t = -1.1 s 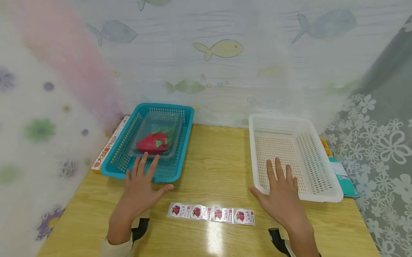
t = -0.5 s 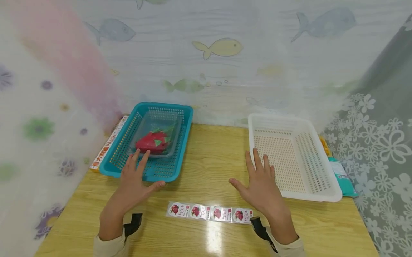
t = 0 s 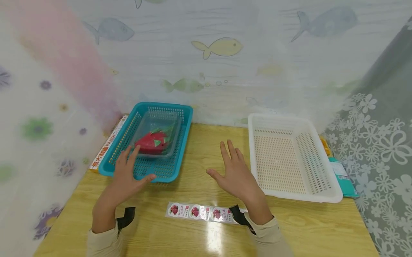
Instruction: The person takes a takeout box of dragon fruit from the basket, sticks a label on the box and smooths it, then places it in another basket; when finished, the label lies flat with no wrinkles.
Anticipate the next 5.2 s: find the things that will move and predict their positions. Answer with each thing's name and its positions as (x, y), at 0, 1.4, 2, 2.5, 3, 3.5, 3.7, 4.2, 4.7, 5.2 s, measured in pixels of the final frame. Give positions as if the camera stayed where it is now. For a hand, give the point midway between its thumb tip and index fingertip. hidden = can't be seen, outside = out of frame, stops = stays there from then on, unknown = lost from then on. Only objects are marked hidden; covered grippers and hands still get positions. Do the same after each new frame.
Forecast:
left hand: (146, 159) (136, 145) unknown
right hand: (213, 156) (173, 138) (163, 133) (160, 133) (158, 133) (157, 136) (157, 139) (159, 140) (161, 142) (162, 142)

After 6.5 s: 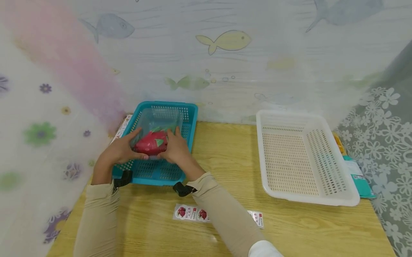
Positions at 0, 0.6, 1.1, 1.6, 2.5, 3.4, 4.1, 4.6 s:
clear takeout box of dragon fruit: (157, 133) (158, 130) (170, 132) (190, 136) (217, 143) (225, 147) stops
left hand: (144, 142) (146, 138) (156, 141) (177, 146) (202, 154) (212, 157) stops
right hand: (161, 141) (165, 138) (177, 140) (197, 146) (224, 154) (231, 158) stops

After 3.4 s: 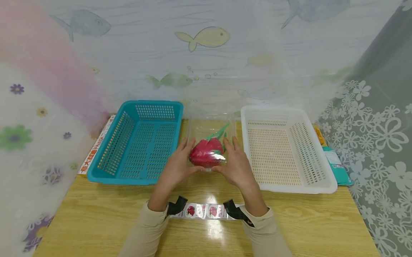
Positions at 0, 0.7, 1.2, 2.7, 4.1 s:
left hand: (198, 153) (199, 154) (200, 154) (200, 155) (164, 204)
right hand: (216, 153) (215, 154) (215, 154) (215, 156) (222, 195)

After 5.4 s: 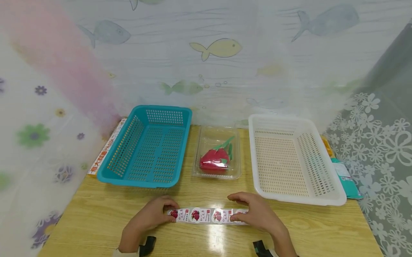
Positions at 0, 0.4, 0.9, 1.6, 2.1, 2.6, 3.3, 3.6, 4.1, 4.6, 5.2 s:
strip of dragon fruit labels: (210, 216) (208, 218) (209, 216) (208, 211) (213, 198) (216, 194) stops
single dragon fruit label: (179, 215) (178, 216) (177, 213) (178, 202) (193, 174) (210, 160) (215, 161) (216, 162) (218, 159) stops
left hand: (177, 215) (177, 216) (175, 211) (171, 203) (190, 171) (209, 155) (217, 155) (216, 156) (216, 164) (215, 170) (219, 168)
right hand: (226, 208) (225, 213) (231, 218) (231, 219) (229, 219) (216, 219) (215, 189) (215, 179) (216, 176) (215, 175) (224, 170)

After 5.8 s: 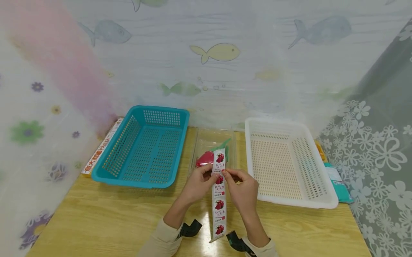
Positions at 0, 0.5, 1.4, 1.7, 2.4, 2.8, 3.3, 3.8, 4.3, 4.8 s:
single dragon fruit label: (219, 161) (221, 161) (220, 161) (221, 161) (221, 163) (221, 164) (223, 166) (223, 172) stops

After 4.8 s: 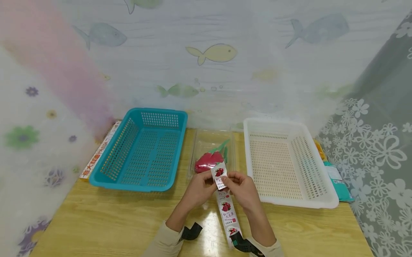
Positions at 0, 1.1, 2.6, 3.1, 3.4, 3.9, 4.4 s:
strip of dragon fruit labels: (225, 201) (204, 226) (197, 223) stops
left hand: (220, 180) (196, 201) (176, 211) (202, 188) (212, 172) (215, 174) (212, 172)

